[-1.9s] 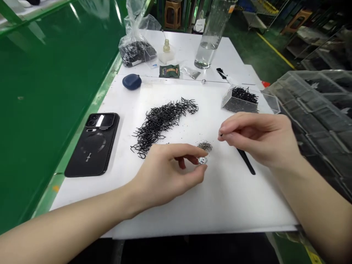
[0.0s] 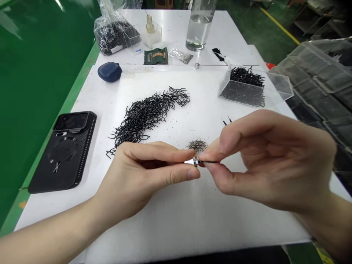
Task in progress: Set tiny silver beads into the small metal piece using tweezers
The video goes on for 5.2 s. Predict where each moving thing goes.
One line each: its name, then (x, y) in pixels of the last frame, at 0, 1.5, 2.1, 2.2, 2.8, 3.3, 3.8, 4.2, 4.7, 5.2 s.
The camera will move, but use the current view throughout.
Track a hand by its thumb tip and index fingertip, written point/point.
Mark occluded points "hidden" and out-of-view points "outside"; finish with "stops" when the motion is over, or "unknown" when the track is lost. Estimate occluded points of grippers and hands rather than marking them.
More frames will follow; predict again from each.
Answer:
small silver metal piece: (192, 161) (192, 157) (194, 169) (194, 170) (196, 178) stops
small black forked part: (207, 161) (207, 157) (266, 67) (275, 62) hidden hidden hidden hidden hidden hidden
black tweezers: (228, 122) (228, 122) (228, 122) (228, 122) (228, 122) (281, 66) (260, 110) (256, 109) stops
left hand: (212, 180)/(196, 158) (206, 171)/(195, 153) (193, 181)/(198, 190) (191, 180)/(197, 189) (186, 178)/(195, 182) (187, 178)/(197, 177) (182, 175)/(193, 176) (200, 189)/(193, 178) (185, 175)/(196, 177) (185, 174)/(197, 176)
right hand: (205, 165)/(223, 162) (203, 163)/(222, 152) (259, 78)/(279, 68) (273, 67)/(283, 62) (232, 136)/(236, 122) (246, 92)/(234, 99) (218, 139)/(213, 133) (216, 141)/(216, 136) (215, 140)/(213, 139) (216, 141)/(214, 139)

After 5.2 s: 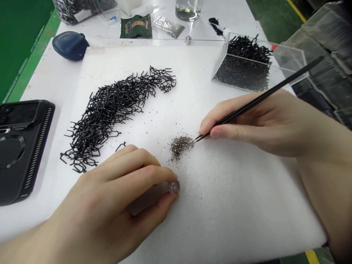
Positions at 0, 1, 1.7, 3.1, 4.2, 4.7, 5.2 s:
black tweezers: (260, 99) (257, 105) (278, 100) (234, 145) (236, 139) (235, 141) (235, 142)
left hand: (164, 182)/(178, 185) (163, 182)/(179, 186) (166, 181)/(176, 181) (170, 182)/(171, 189) (169, 187)/(177, 189) stops
right hand: (203, 141)/(200, 138) (203, 142)/(199, 137) (202, 145)/(203, 145) (192, 178)/(184, 183) (186, 179)/(183, 183) stops

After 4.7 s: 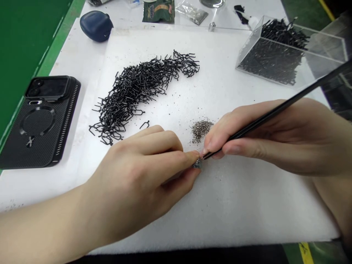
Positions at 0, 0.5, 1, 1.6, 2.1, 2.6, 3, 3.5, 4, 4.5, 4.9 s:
black tweezers: (278, 110) (277, 111) (275, 111) (273, 115) (272, 118) (275, 120) (275, 109) (275, 112) (275, 116) stops
left hand: (192, 160)/(197, 166) (193, 161)/(198, 166) (191, 162)/(197, 167) (192, 161)/(195, 168) (190, 161)/(197, 167) (191, 159)/(198, 165) (193, 163)/(195, 170) (194, 163)/(195, 171) (207, 170)/(205, 166) (192, 161)/(192, 169) (192, 159)/(192, 169)

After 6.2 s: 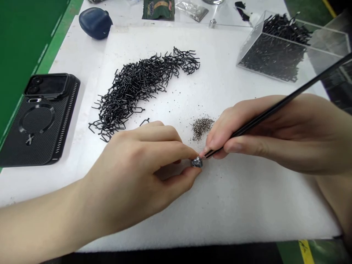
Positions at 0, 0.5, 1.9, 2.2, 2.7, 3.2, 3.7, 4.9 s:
black tweezers: (277, 107) (274, 111) (274, 111) (274, 112) (273, 112) (273, 113) (276, 112) (286, 99)
left hand: (194, 158)/(199, 163) (189, 158)/(193, 164) (193, 159)/(196, 164) (192, 159)/(194, 165) (194, 160)/(196, 165) (194, 162)/(197, 166) (193, 160)/(196, 167) (184, 160)/(190, 164)
right hand: (212, 152)/(212, 154) (215, 154)/(211, 154) (215, 153)/(213, 156) (213, 152)/(211, 155) (214, 154)/(212, 156) (215, 154)/(212, 156) (214, 155)/(213, 156) (214, 147)/(211, 145)

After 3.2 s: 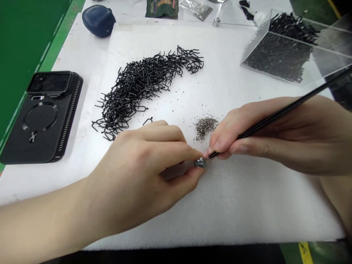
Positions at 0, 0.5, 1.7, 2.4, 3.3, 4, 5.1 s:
black tweezers: (281, 113) (285, 112) (295, 99) (287, 118) (284, 116) (285, 102) (282, 110)
left hand: (197, 162)/(200, 166) (196, 160)/(199, 167) (187, 160)/(193, 163) (192, 159)/(202, 160) (194, 158)/(202, 160) (189, 161)/(193, 165) (193, 158)/(200, 162)
right hand: (219, 154)/(217, 156) (218, 155)/(217, 156) (219, 147)/(215, 145) (222, 160)/(217, 161) (220, 153)/(219, 158) (218, 138)/(216, 139) (218, 152)/(215, 154)

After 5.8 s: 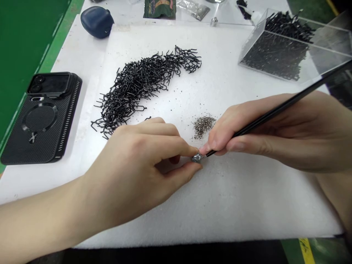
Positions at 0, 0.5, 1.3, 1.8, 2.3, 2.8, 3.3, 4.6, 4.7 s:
left hand: (190, 155)/(196, 160) (191, 157)/(198, 161) (191, 158)/(195, 161) (192, 157)/(195, 163) (192, 155)/(193, 162) (190, 156)/(188, 167) (191, 156)/(190, 166) (189, 156)/(196, 159) (188, 155)/(197, 156)

